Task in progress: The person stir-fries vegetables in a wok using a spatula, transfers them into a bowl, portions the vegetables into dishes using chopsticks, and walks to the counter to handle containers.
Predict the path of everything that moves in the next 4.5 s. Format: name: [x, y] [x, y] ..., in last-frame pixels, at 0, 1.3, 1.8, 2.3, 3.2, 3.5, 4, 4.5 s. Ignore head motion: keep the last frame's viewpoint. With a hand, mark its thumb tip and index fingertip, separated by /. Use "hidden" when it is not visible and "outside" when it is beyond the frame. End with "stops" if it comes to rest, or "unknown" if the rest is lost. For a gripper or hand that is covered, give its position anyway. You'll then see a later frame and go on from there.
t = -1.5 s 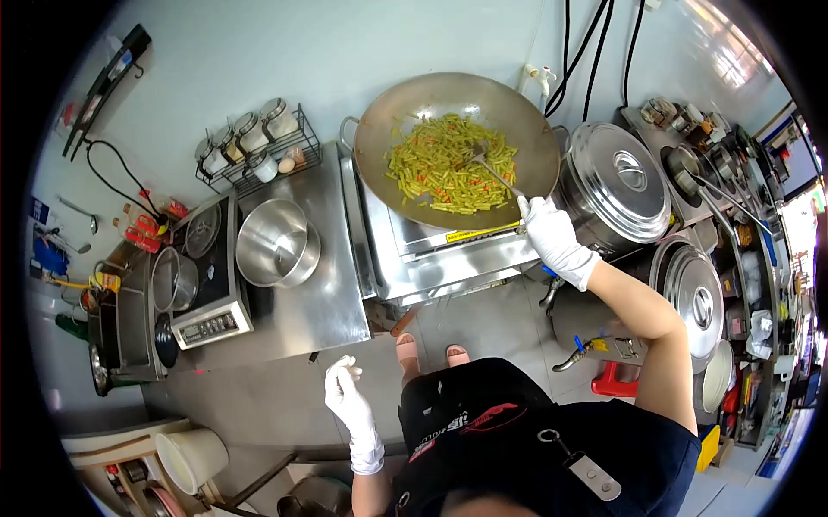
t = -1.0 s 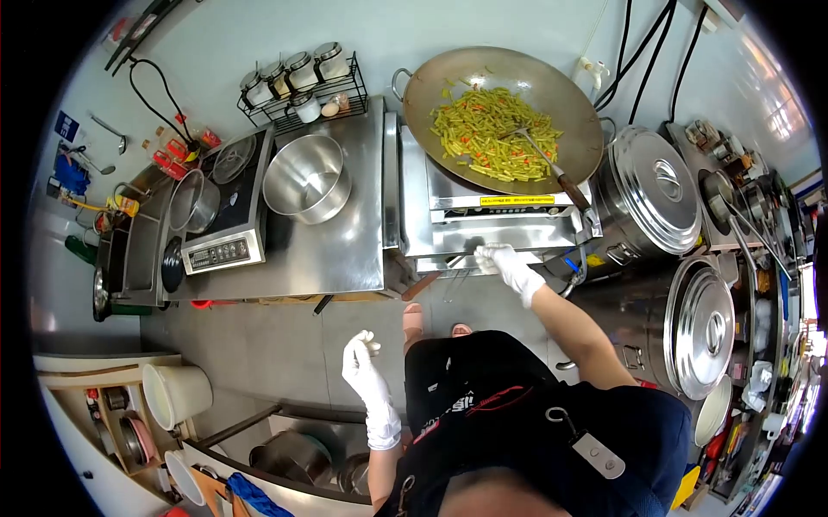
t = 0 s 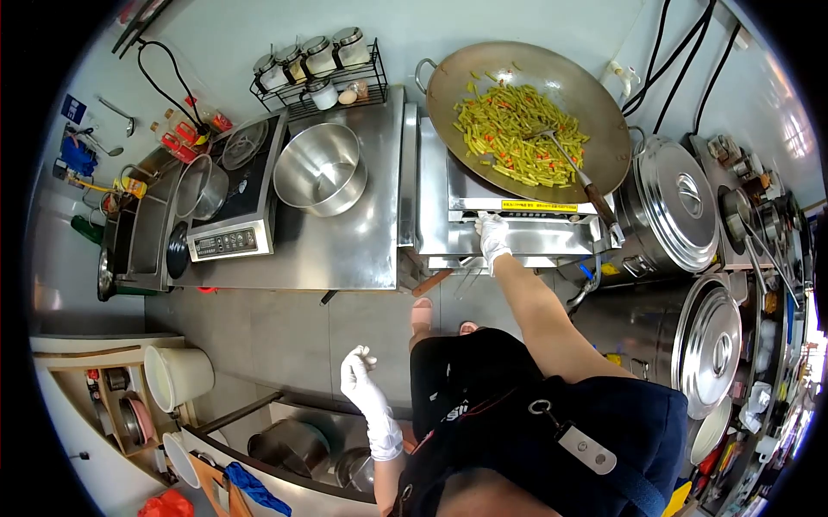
metal spatula with dark handle: [574, 168] hidden hidden [575, 157] [560, 111] [613, 166] [563, 143] [601, 107]
black bowl: [177, 251] [177, 247] [186, 212] [216, 141] [342, 162] [359, 142] [404, 86] [506, 77]
stir-fried green beans: [520, 134] [520, 134] [520, 134] [520, 134] [511, 117] [508, 110] [511, 122] [541, 97]
left hand: [353, 357]/[361, 349] [195, 261]/[191, 264] unknown
right hand: [480, 209]/[482, 214] [453, 304]/[463, 302] unknown

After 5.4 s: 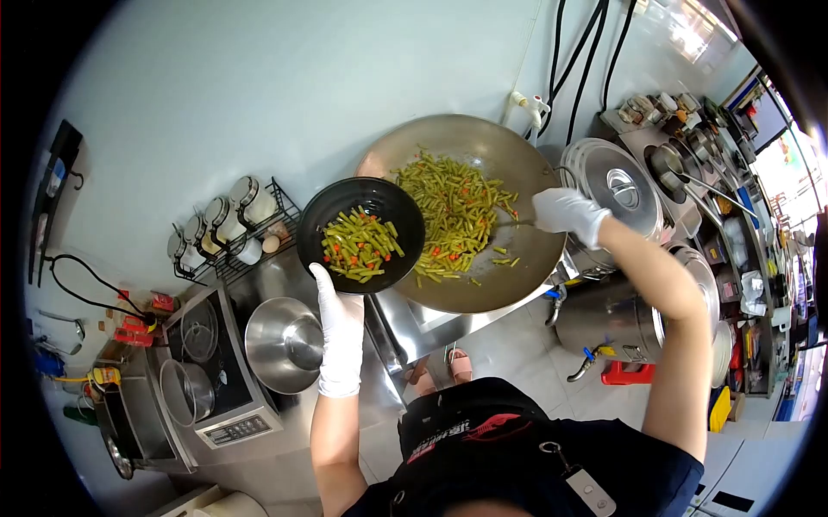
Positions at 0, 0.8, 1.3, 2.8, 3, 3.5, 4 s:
metal spatula with dark handle: [515, 222] [512, 185] [550, 197] [503, 150] [557, 175] [490, 180] [476, 213]
black bowl: [361, 235] [423, 213] [399, 229] [422, 203] [398, 214] [344, 242] [350, 244]
stir-fried green beans: [361, 243] [429, 204] [399, 232] [423, 205] [402, 219] [349, 249] [351, 253]
left hand: [311, 263]/[332, 243] [384, 221]/[398, 217] [346, 253]/[370, 229] [377, 223]/[395, 209] [354, 237]/[375, 220] [296, 286]/[314, 255] [299, 284]/[320, 257]
right hand: [538, 222]/[547, 216] [571, 205]/[573, 195] [608, 212]/[609, 203] [593, 172]/[594, 166] [608, 182]/[610, 179] [527, 190]/[526, 189] [504, 222]/[513, 220]

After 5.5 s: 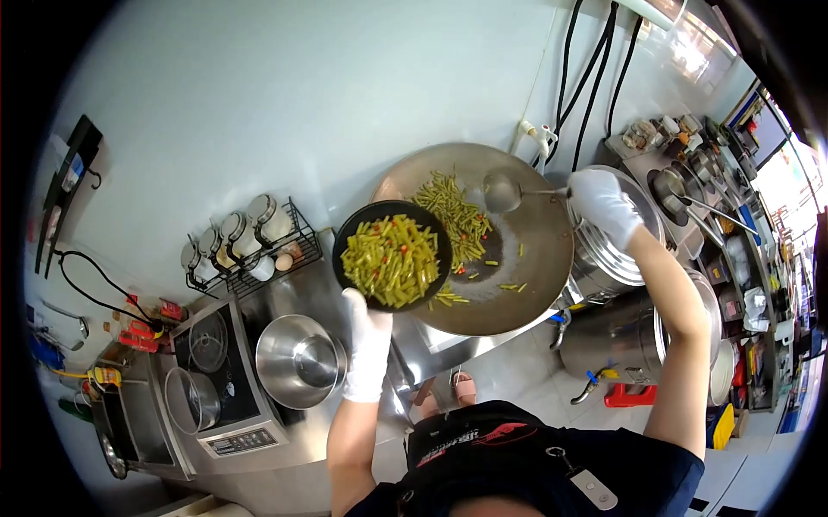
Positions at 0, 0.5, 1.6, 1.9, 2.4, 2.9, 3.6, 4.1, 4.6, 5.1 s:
metal spatula with dark handle: [541, 193] [535, 217] [524, 204] [516, 202] [541, 180] [497, 284] [482, 244] [522, 207] [498, 223] [499, 205]
black bowl: [392, 256] hidden [429, 238] [440, 226] [424, 227] [342, 276] [355, 280] [397, 264] [424, 238] [423, 237]
stir-fried green beans: [389, 260] hidden [434, 232] [441, 224] [424, 230] [342, 280] [355, 284] [397, 267] [424, 234] [423, 231]
right hand: [575, 197]/[579, 193] [563, 212]/[565, 211] [591, 222]/[594, 217] [580, 222]/[578, 209] [621, 211]/[615, 191] [526, 270]/[541, 277] [507, 254]/[513, 253] [573, 220]/[576, 216] [566, 247]/[563, 227] [565, 240]/[562, 213]

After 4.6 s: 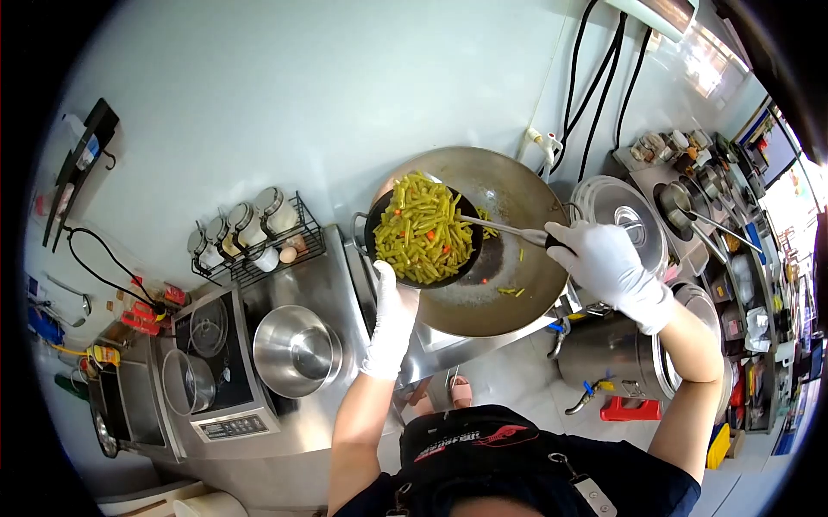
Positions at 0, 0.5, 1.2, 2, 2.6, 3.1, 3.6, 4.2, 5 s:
metal spatula with dark handle: [492, 225] [494, 208] [523, 208] [498, 277] [479, 296] [489, 300] [463, 306] [526, 280] [517, 229]
black bowl: [423, 238] [423, 236] [415, 258] [200, 457] [178, 439] [186, 433] stops
clear plastic container: [189, 383] [189, 383] [189, 383] [189, 383] [189, 383] [189, 383] [189, 377] [167, 354] [404, 232]
stir-fried green beans: [422, 233] [421, 231] [415, 261] [199, 459] [177, 440] [185, 433] stops
left hand: [376, 262]/[395, 239] [372, 263]/[394, 240] [356, 295]/[391, 267] [196, 498]/[197, 470] [180, 467]/[182, 448] [188, 458]/[197, 451] [179, 402]/[189, 401] [174, 396]/[187, 370] [404, 241]/[331, 228]
right hand: [558, 251]/[556, 232] [558, 245]/[557, 218] [579, 228]/[574, 218] [526, 289]/[528, 281] [480, 291]/[486, 295] [492, 292]/[498, 301] [477, 324]/[483, 329] [557, 298]/[569, 298] [551, 255]/[555, 250]

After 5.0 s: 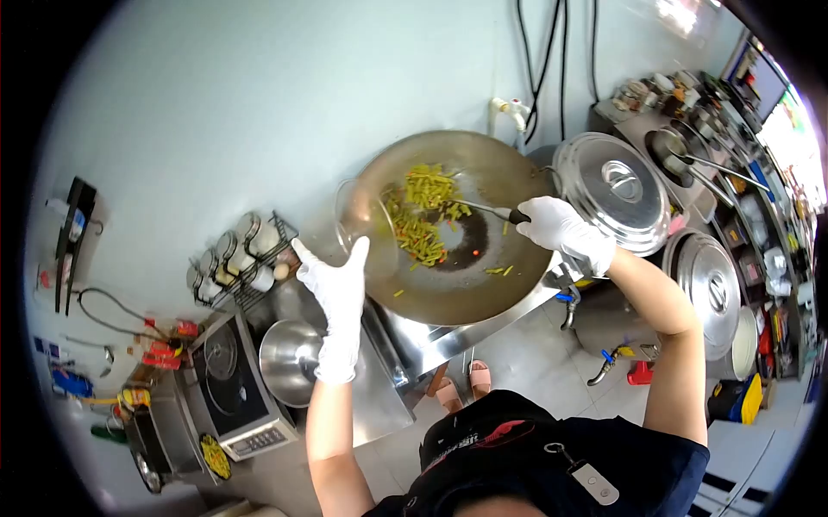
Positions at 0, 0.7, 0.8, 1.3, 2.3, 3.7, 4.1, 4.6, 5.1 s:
metal spatula with dark handle: [481, 207] [537, 192] [525, 208] [462, 238] [441, 234] [497, 204] [471, 151] [501, 205] [448, 205]
clear plastic container: [366, 233] [392, 209] [361, 231] [268, 308] [297, 298] [320, 280] [308, 291] [302, 299] [338, 285]
left hand: [362, 243]/[293, 244] [348, 234]/[368, 230] [313, 259]/[334, 252] [232, 350]/[256, 322] [255, 336]/[274, 316] [294, 319]/[300, 304] [275, 335]/[291, 313] [272, 342]/[288, 319] [308, 319]/[315, 307]
right hand: [521, 228]/[528, 222] [603, 228]/[602, 203] [594, 223]/[589, 198] [490, 221]/[500, 215] [476, 243]/[478, 235] [518, 198]/[520, 196] [501, 155]/[502, 155] [533, 195]/[533, 191] [484, 206]/[487, 203]

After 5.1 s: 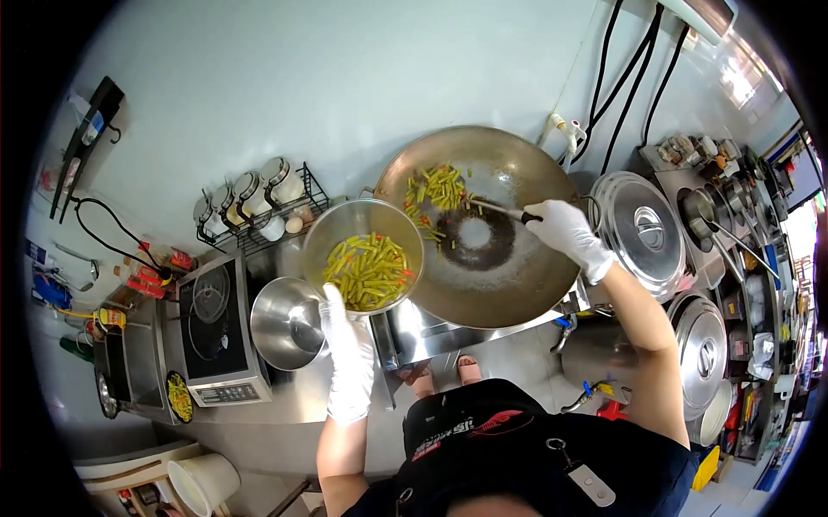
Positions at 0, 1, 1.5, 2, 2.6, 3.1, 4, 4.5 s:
metal spatula with dark handle: [494, 207] [546, 197] [496, 147] [488, 140] [504, 196] [492, 232] [534, 191] [512, 258]
clear plastic container: [362, 257] [337, 266] [310, 293] [312, 295] [333, 279] [336, 277] [393, 232] [316, 287]
left hand: [326, 287]/[331, 275] [306, 300]/[314, 280] [277, 334]/[301, 308] [279, 338]/[306, 312] [295, 319]/[322, 294] [300, 316]/[322, 293] [355, 258]/[374, 244] [283, 327]/[303, 306]
right hand: [530, 218]/[532, 216] [579, 196]/[581, 195] [542, 148]/[534, 143] [517, 129]/[519, 128] [551, 179]/[552, 177] [534, 238]/[534, 235] [608, 233]/[601, 205] [554, 251]/[553, 253]

